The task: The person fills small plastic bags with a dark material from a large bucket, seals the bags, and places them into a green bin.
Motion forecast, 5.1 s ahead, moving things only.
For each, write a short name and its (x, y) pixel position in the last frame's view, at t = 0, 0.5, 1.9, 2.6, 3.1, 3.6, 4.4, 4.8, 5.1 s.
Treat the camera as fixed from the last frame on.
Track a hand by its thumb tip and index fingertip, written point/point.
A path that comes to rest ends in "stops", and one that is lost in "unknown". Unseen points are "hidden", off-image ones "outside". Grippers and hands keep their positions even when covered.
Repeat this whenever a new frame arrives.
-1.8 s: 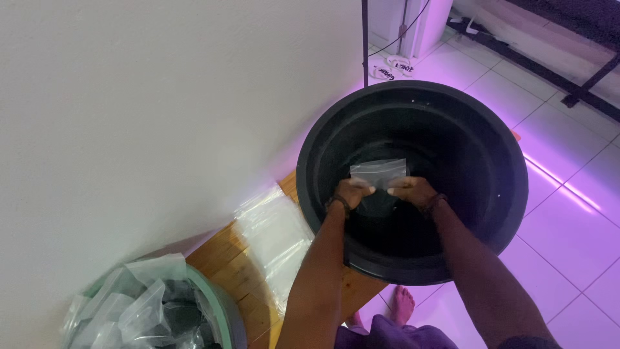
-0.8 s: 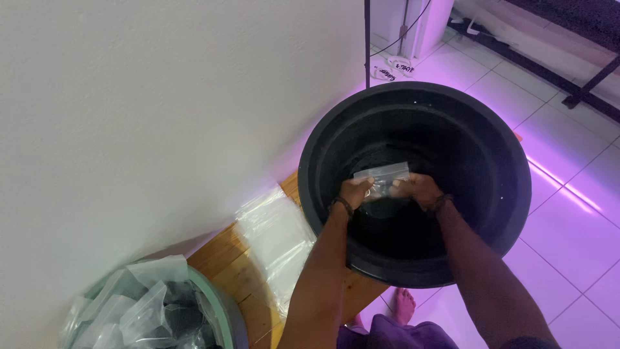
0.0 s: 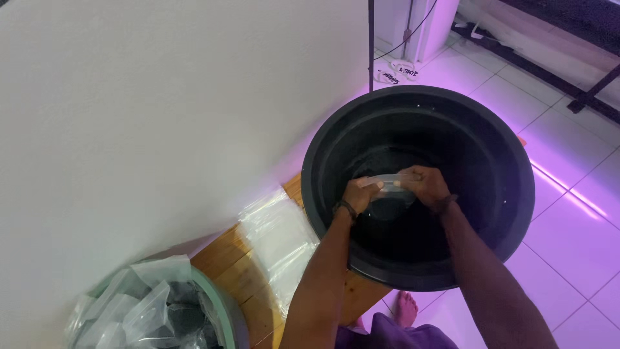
clear zip bag of dark material: (387, 193) (388, 198) (392, 190) (390, 176) (387, 151) (327, 173) (230, 240) (209, 257) (224, 262)
left hand: (381, 183)/(374, 180) (392, 186)/(384, 184) (379, 181)/(376, 176) (374, 179)/(371, 183) (362, 155)/(362, 161) (290, 189)/(285, 213) (167, 282)/(186, 289) (154, 301)/(169, 301) (189, 302)/(197, 314)
right hand: (397, 184)/(398, 174) (391, 187)/(390, 181) (406, 180)/(411, 172) (415, 169)/(416, 177) (409, 135)/(414, 145) (345, 157)/(343, 166) (227, 230)/(232, 238) (198, 247)/(207, 252) (205, 244)/(222, 250)

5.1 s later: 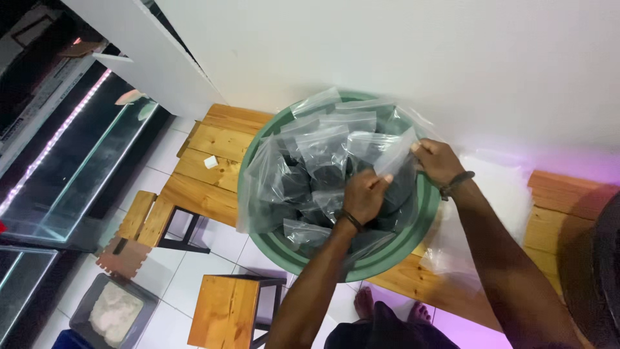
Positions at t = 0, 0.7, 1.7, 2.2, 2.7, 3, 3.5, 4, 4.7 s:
clear zip bag of dark material: (397, 173) (385, 181) (378, 173) (396, 186) stops
clear zip bag: hidden hidden hidden hidden (468, 209) (468, 209) (466, 220) (490, 204) (504, 203)
left hand: (391, 176)/(381, 190) (404, 201)/(401, 197) (383, 198)/(377, 182) (437, 194)/(432, 184) (481, 236)/(473, 224) (487, 255)/(478, 229) (475, 259)/(471, 239) (497, 229)/(491, 225) (514, 210)/(509, 213)
right hand: (411, 145)/(415, 161) (388, 155)/(382, 159) (379, 183)/(384, 178) (446, 175)/(450, 172) (497, 225)/(507, 223) (499, 235)/(515, 234) (504, 234)/(502, 238) (509, 205)/(505, 208) (508, 208)/(510, 202)

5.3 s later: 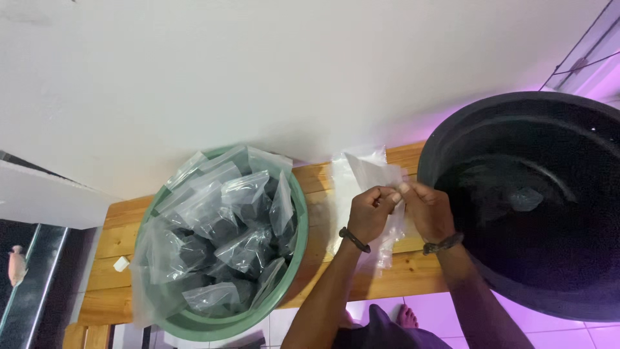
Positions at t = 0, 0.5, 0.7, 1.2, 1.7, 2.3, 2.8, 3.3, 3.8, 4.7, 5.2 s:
clear zip bag: (378, 184) (408, 182) (424, 175) (468, 163) (532, 170) (534, 167) (505, 186) (515, 185) (481, 152) (466, 158) (467, 155)
small clear plastic cup: (525, 200) (525, 200) (525, 200) hidden hidden hidden hidden hidden (519, 200) (452, 223) (465, 191)
left hand: (397, 196)/(397, 195) (419, 182)/(419, 184) (441, 175)/(441, 177) (508, 167)/(502, 170) (535, 158)/(522, 165) (519, 161)/(517, 163) (491, 169)/(489, 171) (505, 189)/(493, 184) (485, 178)/(467, 176) (471, 180)/(452, 182) (476, 175)/(456, 180)
right hand: (402, 182)/(397, 183) (433, 177)/(423, 177) (447, 176)/(450, 170) (516, 177)/(515, 174) (574, 182)/(583, 181) (564, 178)/(561, 172) (532, 180)/(533, 176) (545, 188)/(540, 169) (515, 203)/(533, 190) (455, 232)/(453, 205) (464, 198)/(464, 178)

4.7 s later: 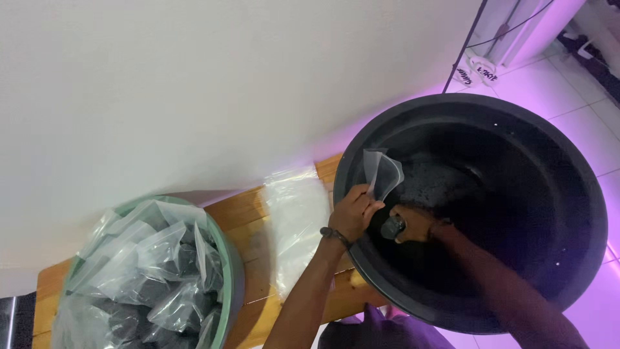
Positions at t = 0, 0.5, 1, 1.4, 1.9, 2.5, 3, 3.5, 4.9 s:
clear zip bag: (382, 174) (379, 175) (378, 173) (379, 177) (378, 179) (375, 164) stops
small clear plastic cup: (392, 227) (401, 191) (399, 200) (398, 206) (427, 163) (394, 153) (389, 136) (420, 184) (391, 143)
left hand: (386, 202)/(370, 205) (386, 200)/(369, 206) (381, 198)/(368, 205) (386, 208)/(374, 206) (387, 209)/(375, 206) (385, 190)/(370, 191) (382, 183)/(367, 187) (382, 186)/(365, 190) (385, 188)/(368, 189)
right hand: (392, 241)/(389, 211) (397, 202)/(396, 180) (387, 194)/(384, 176) (399, 222)/(385, 190) (429, 181)/(429, 150) (400, 163)/(392, 136) (403, 152)/(386, 125) (404, 206)/(401, 187) (404, 152)/(389, 128)

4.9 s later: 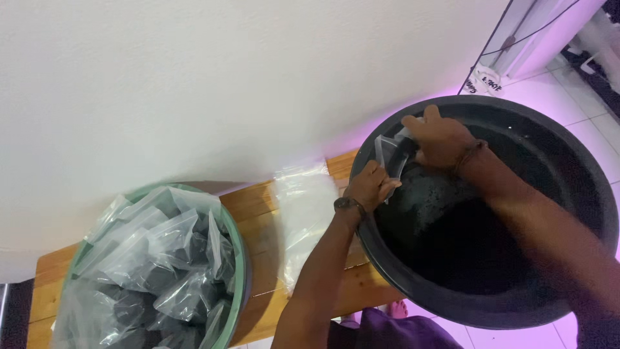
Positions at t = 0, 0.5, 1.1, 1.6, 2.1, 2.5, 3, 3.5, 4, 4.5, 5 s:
small clear plastic cup: (409, 138) (422, 133) (404, 204) (427, 181) (418, 138) (410, 127) (430, 173) (397, 230) (442, 153) (412, 140) (410, 125)
right hand: (421, 148)/(408, 123) (431, 143)/(427, 120) (404, 208)/(403, 196) (426, 197)/(423, 164) (413, 155)/(419, 122) (421, 149)/(407, 120) (427, 165)/(439, 157) (398, 238)/(392, 213) (441, 173)/(441, 143) (415, 153)/(416, 128) (421, 139)/(409, 119)

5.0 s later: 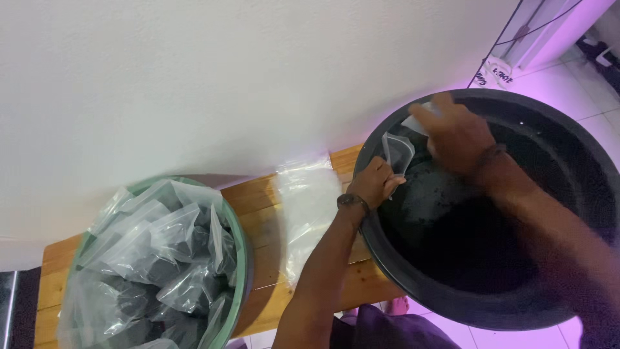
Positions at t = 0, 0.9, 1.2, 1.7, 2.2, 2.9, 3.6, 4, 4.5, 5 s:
clear zip bag: (397, 157) (398, 144) (402, 142) (396, 147) (393, 155) (390, 153) (390, 140) (393, 149) (393, 165) (393, 166)
small clear plastic cup: (418, 120) (414, 167) (405, 191) (449, 137) (414, 126) (429, 127) (397, 197) (427, 185) (435, 137) (414, 135)
left hand: (402, 177)/(388, 179) (406, 162)/(388, 170) (406, 160)/(388, 169) (401, 164)/(387, 167) (402, 172)/(386, 175) (398, 166)/(382, 172) (396, 155)/(381, 161) (401, 164)/(385, 170) (403, 177)/(386, 181) (401, 179)/(388, 180)
right hand: (430, 135)/(418, 114) (416, 150)/(427, 153) (400, 186)/(404, 168) (449, 155)/(448, 123) (418, 139)/(416, 109) (434, 143)/(433, 111) (386, 199)/(388, 177) (431, 202)/(427, 173) (433, 153)/(435, 115) (421, 149)/(417, 119)

